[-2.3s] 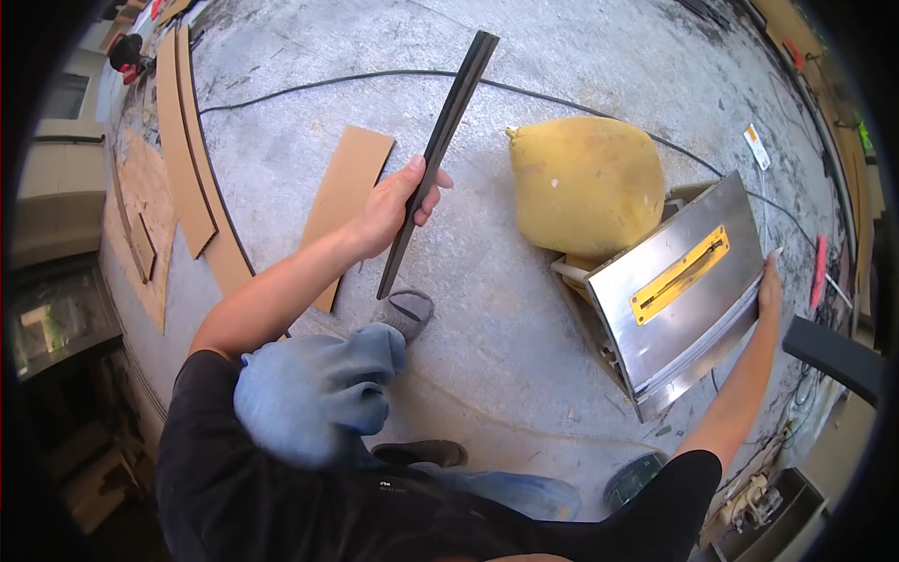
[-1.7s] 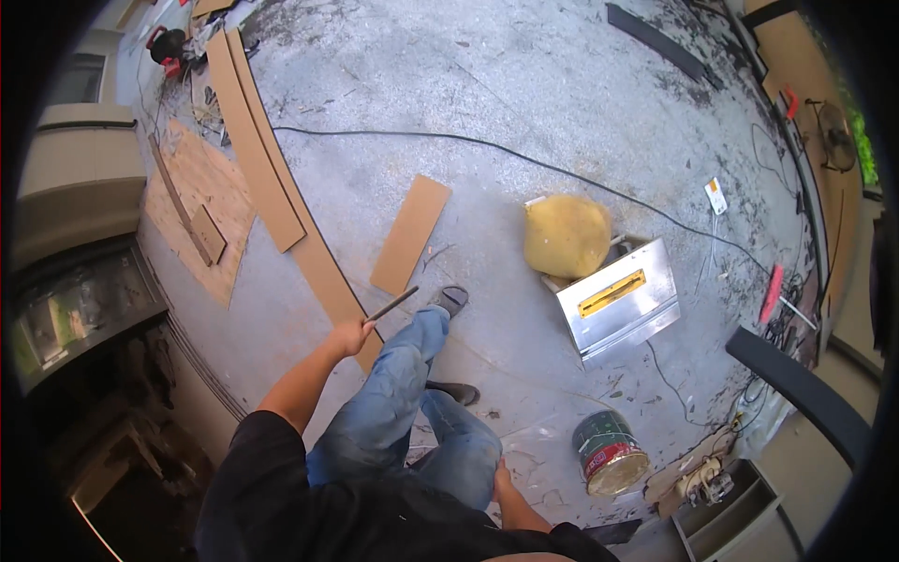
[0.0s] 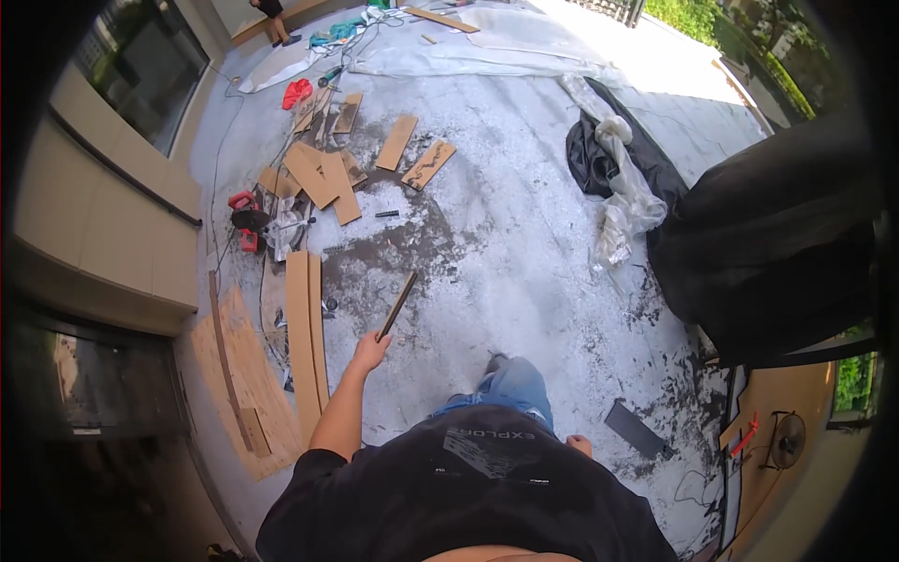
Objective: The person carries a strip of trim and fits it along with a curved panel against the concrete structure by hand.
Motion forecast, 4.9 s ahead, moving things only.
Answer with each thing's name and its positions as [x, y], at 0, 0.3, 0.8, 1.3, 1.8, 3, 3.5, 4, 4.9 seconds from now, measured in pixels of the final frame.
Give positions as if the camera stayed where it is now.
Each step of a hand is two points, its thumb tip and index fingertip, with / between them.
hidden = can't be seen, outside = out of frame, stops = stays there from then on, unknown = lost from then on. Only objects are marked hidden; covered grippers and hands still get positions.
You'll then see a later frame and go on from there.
narrow dark and tan trim strip: [398, 306] [394, 251] [404, 170] [410, 52] [392, 61] [363, 13] outside outside outside
left hand: [391, 337]/[384, 338] [403, 272]/[396, 282] [409, 179]/[405, 190] [415, 57]/[410, 63] [400, 60]/[399, 64] [368, 12]/[367, 15] outside outside outside
right hand: [566, 436]/[565, 437] [585, 315]/[586, 318] [565, 139]/[564, 144] [534, 85]/[537, 90] [491, 20]/[492, 23] unknown

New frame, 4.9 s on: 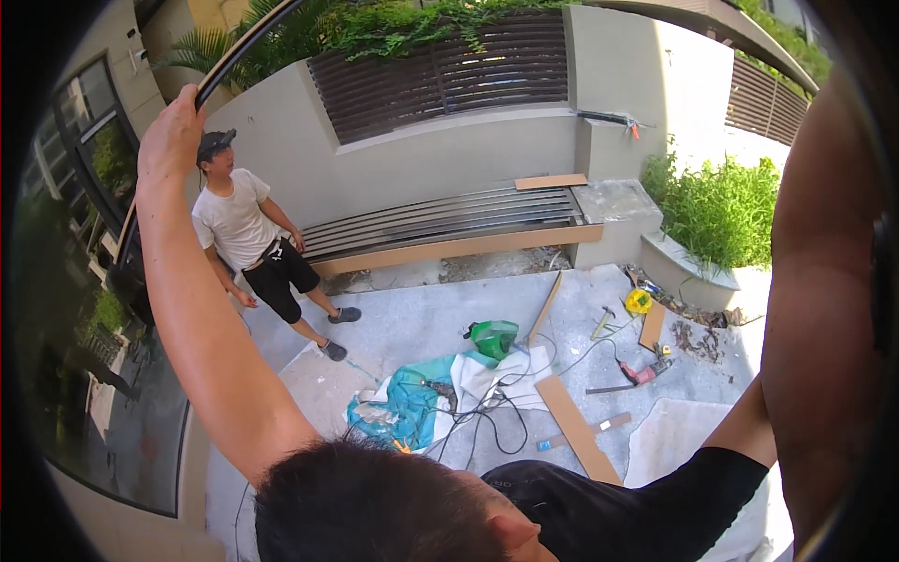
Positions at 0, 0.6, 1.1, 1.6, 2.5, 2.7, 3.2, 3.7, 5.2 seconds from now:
narrow dark and tan trim strip: [204, 91] [369, 117] [371, 235] [469, 447] [559, 356] [594, 334] [616, 289] [617, 255] [638, 240]
left hand: [208, 100]/[197, 100] [387, 109]/[382, 105] [372, 247]/[363, 245] [464, 465]/[458, 468] [562, 370]/[552, 379] [590, 344]/[581, 349] [611, 297]/[603, 304] [622, 259]/[617, 271] [621, 243]/[623, 237]

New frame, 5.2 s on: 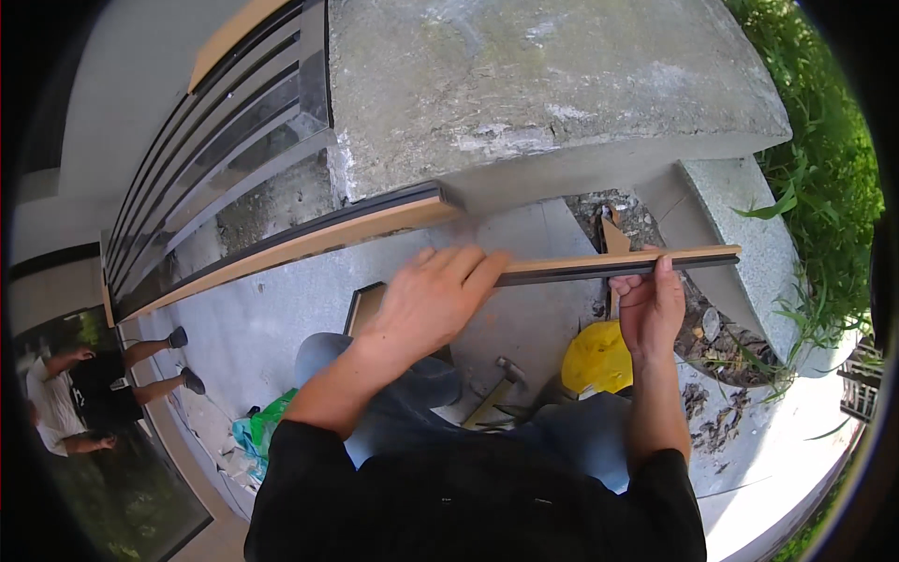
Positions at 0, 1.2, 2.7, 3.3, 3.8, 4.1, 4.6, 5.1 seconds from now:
narrow dark and tan trim strip: [597, 266] [647, 185] [660, 159] [661, 160] [689, 163] stops
tan composite panel with black edge: [365, 303] [365, 303] [365, 303] [365, 303] [365, 303] [365, 303] [365, 303] [353, 366]
left hand: [486, 293]/[499, 258] [545, 228]/[538, 208] [558, 174]/[565, 177] [558, 174]/[573, 179] [605, 169]/[618, 177] [606, 185]/[613, 193] [268, 351]/[261, 331] [345, 395]/[340, 389]
right hand: [669, 260]/[644, 247] [643, 183]/[634, 181] [659, 163]/[642, 158] [656, 169]/[640, 164] [659, 179]/[640, 172] [688, 203]/[670, 197] [536, 228]/[545, 254] [469, 334]/[479, 332]

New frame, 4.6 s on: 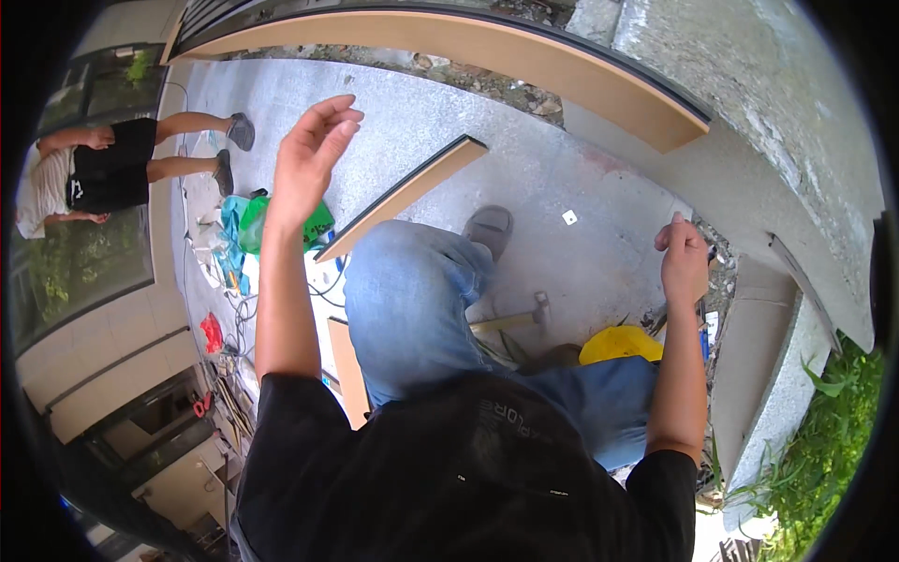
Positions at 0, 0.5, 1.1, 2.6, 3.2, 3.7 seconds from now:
tan composite panel with black edge: [400, 197] [400, 203] [631, 262] [806, 258] [792, 248] [783, 236]
left hand: [350, 124]/[351, 100] [367, 227]/[365, 218] [467, 256]/[494, 210] [805, 256]/[823, 234] [738, 151]/[758, 106] [686, 137]/[704, 113]
right hand: [684, 215]/[671, 241] [555, 253]/[559, 258] [523, 285]/[525, 270] [770, 234]/[743, 221] [762, 222]/[742, 202] [754, 219]/[739, 204]

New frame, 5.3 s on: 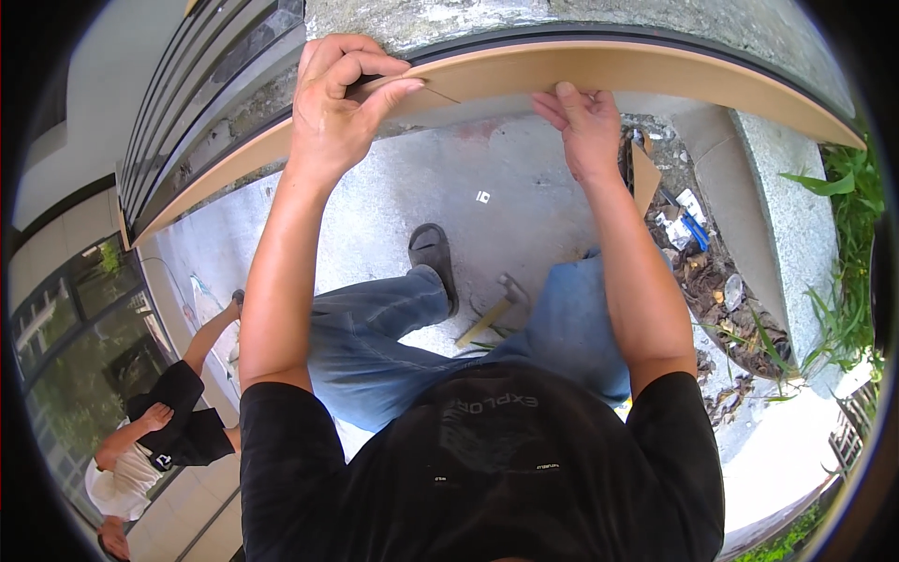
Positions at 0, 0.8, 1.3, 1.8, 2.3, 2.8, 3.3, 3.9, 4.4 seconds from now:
tan composite panel with black edge: [639, 70] [642, 33] [618, 26] [598, 45] [598, 52] [578, 73] [592, 80] [606, 68] [632, 73]
left hand: [417, 90]/[398, 72] [374, 75]/[364, 66] [373, 73]/[363, 64] [387, 76]/[375, 68] [407, 72]/[396, 61] [417, 72]/[405, 53] [421, 71]/[403, 63] [421, 80]/[406, 66] [460, 69]/[450, 22]
right hand: [560, 85]/[566, 79] [529, 76]/[548, 57] [530, 74]/[548, 52] [540, 75]/[546, 68] [554, 77]/[558, 75] [566, 74]/[566, 65] [574, 72]/[572, 64] [570, 75]/[574, 68] [567, 76]/[571, 65]

